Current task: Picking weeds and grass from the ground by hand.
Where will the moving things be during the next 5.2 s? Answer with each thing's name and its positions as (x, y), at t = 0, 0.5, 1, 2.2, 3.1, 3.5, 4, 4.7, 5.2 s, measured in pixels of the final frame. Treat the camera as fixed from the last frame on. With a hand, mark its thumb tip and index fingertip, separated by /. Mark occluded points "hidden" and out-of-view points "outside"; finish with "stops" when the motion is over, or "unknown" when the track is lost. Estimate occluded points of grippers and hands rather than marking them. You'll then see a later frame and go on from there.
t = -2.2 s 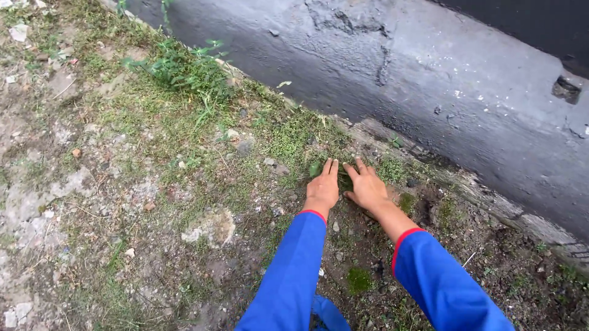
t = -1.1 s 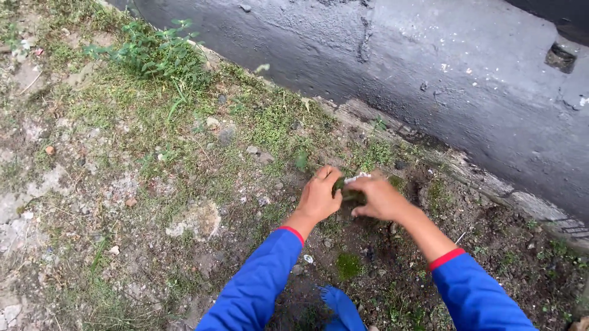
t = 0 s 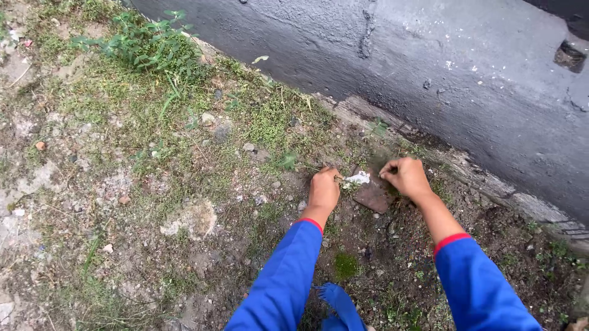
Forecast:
small broad-leaved weed: (289, 161) (289, 161) (289, 161) (293, 176) hidden hidden hidden hidden hidden
left hand: (332, 182)/(340, 175) (339, 211)/(342, 211) (343, 207)/(338, 184) (312, 187)/(313, 189) (318, 169)/(308, 140) (300, 150)/(303, 149) (318, 183)/(316, 180) (319, 180)/(327, 166) (327, 198)/(328, 195)
right hand: (384, 176)/(382, 172) (380, 168)/(388, 147) (363, 148)/(364, 145) (356, 164)/(360, 156) (336, 236)/(331, 227) (340, 183)/(338, 167) (317, 150)/(314, 129) (335, 209)/(327, 199) (334, 157)/(331, 146)

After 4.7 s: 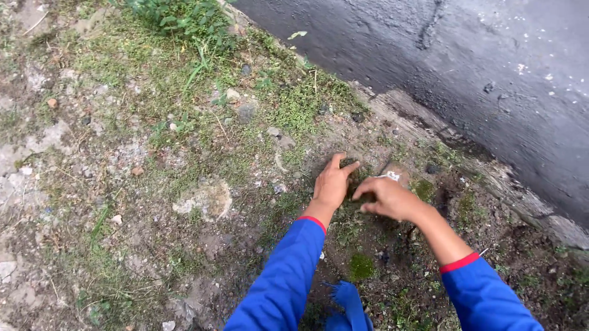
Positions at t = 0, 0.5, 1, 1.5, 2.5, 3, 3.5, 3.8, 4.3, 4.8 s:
tuft of small-leaved green weeds: (298, 110) (298, 110) (298, 110) (298, 110) (298, 110) (297, 132) (315, 170) (317, 182) hidden hidden
left hand: (348, 179)/(359, 165) (356, 200)/(357, 197) (344, 217)/(329, 187) (311, 150)/(306, 119) (302, 170)/(303, 168) (302, 186)/(299, 180) (293, 161)/(284, 141) (298, 143)/(286, 120) (282, 122)/(285, 118) (300, 165)/(299, 164)
right hand: (363, 213)/(356, 202) (368, 157)/(366, 145) (358, 193)/(359, 188) (326, 194)/(324, 183) (296, 143)/(294, 117) (301, 128)/(299, 126) (320, 170)/(318, 162) (327, 179)/(320, 169) (337, 191)/(331, 173) (323, 154)/(321, 133)

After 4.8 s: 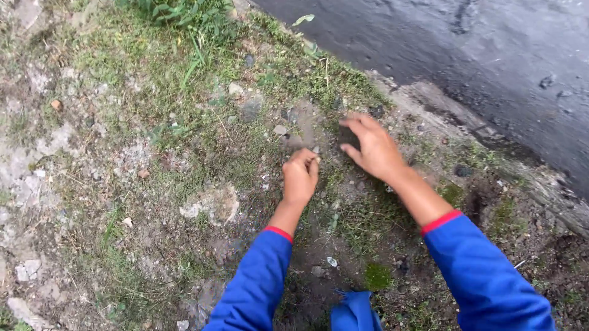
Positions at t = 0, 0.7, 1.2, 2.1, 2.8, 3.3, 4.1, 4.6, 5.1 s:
left hand: (315, 158)/(314, 157) (326, 173)/(317, 151) (305, 114)/(298, 81) (314, 156)/(314, 146) (328, 116)/(330, 115) (341, 174)/(341, 166) (352, 194)/(358, 189) (320, 184)/(306, 163) (304, 169)/(304, 167)
right hand: (343, 149)/(341, 124) (327, 100)/(318, 88) (335, 140)/(337, 127) (350, 89)/(345, 84) (386, 165)/(379, 158) (369, 114)/(373, 102) (359, 100)/(347, 85) (379, 128)/(375, 126) (347, 119)/(351, 104)

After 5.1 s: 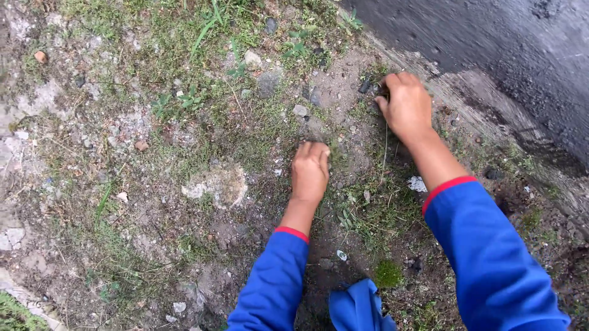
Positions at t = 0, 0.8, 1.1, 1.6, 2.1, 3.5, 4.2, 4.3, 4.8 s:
left hand: (324, 152)/(324, 150) (333, 138)/(320, 126) (330, 156)/(331, 154) (372, 233)/(356, 235) (310, 206)/(278, 191) (329, 260)/(311, 254) (305, 203)/(305, 201) (311, 209)/(309, 208) (363, 279)/(347, 266)
right hand: (378, 101)/(385, 84) (391, 162)/(388, 160) (386, 189)/(394, 154) (359, 115)/(358, 110) (379, 169)/(375, 165) (313, 204)/(307, 195) (371, 224)/(374, 207) (370, 226)/(373, 208) (305, 219)/(290, 187)

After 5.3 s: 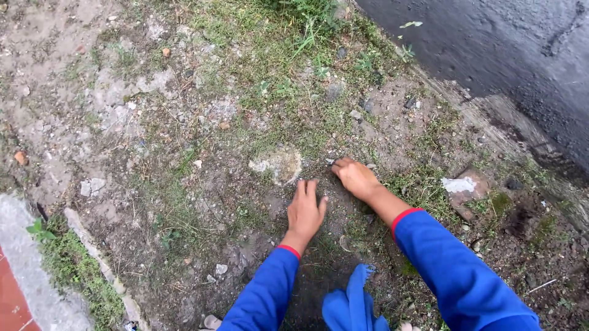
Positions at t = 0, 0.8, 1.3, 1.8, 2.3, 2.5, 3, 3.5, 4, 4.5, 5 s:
left hand: (327, 198)/(317, 184) (320, 171)/(314, 167) (334, 189)/(335, 189) (340, 216)/(333, 196) (258, 212)/(225, 203) (254, 211)/(230, 206) (248, 219)/(244, 221) (312, 257)/(309, 257) (322, 246)/(298, 216) (316, 232)/(317, 228) (344, 274)/(341, 247)
right hand: (341, 177)/(335, 173) (388, 205)/(386, 200) (363, 192)/(361, 177) (350, 186)/(343, 182) (362, 192)/(357, 188) (369, 196)/(364, 190) (372, 199)/(368, 193) (309, 218)/(295, 209) (343, 225)/(341, 226) (343, 223)/(341, 203) (352, 197)/(346, 189)

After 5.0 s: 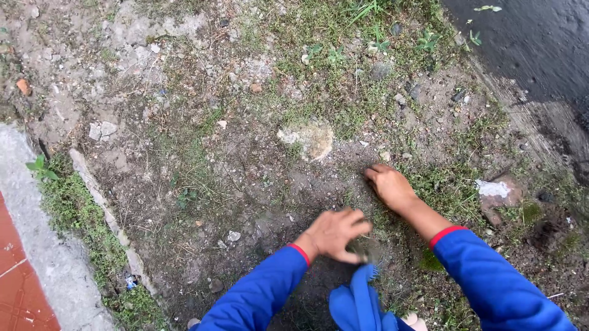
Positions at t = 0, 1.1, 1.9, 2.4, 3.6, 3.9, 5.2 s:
left hand: (363, 257)/(362, 230) (323, 186)/(325, 184) (339, 188)/(327, 184) (330, 156)/(322, 141) (325, 114)/(324, 113) (325, 121)/(322, 122) (350, 160)/(358, 139)
right hand: (373, 179)/(367, 170) (355, 139)/(370, 119) (354, 128)/(359, 129) (358, 152)/(368, 152) (377, 189)/(384, 189) (378, 184)/(388, 186) (366, 118)/(371, 122)

